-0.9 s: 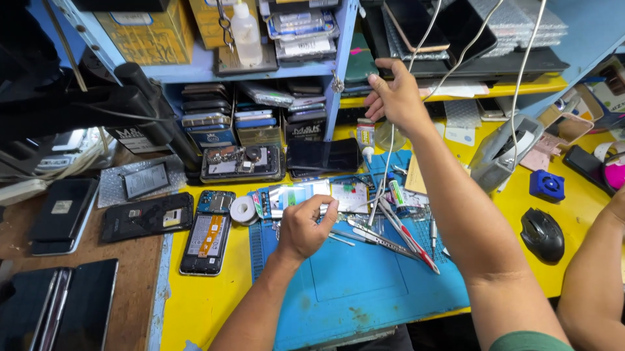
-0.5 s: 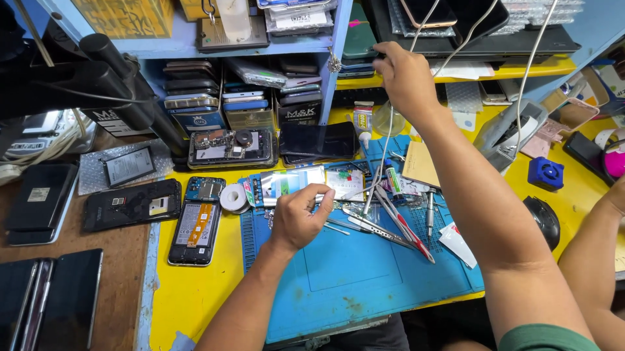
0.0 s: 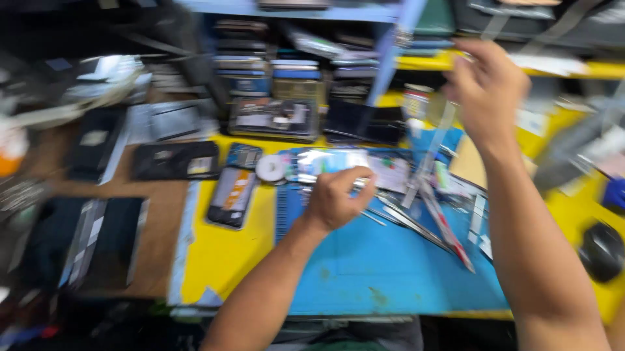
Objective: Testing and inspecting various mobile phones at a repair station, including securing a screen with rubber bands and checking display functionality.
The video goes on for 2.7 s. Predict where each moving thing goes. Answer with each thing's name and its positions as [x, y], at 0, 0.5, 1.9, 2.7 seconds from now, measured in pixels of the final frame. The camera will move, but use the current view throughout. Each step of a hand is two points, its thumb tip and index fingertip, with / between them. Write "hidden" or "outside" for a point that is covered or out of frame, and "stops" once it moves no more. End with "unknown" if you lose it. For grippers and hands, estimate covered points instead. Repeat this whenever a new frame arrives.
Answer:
left hand: [373, 179]/[371, 175] [219, 214]/[215, 205] [85, 248]/[30, 217] [83, 239]/[36, 217]
right hand: [452, 63]/[451, 50] [397, 155]/[393, 148] [382, 171]/[380, 161] [379, 174]/[377, 162]

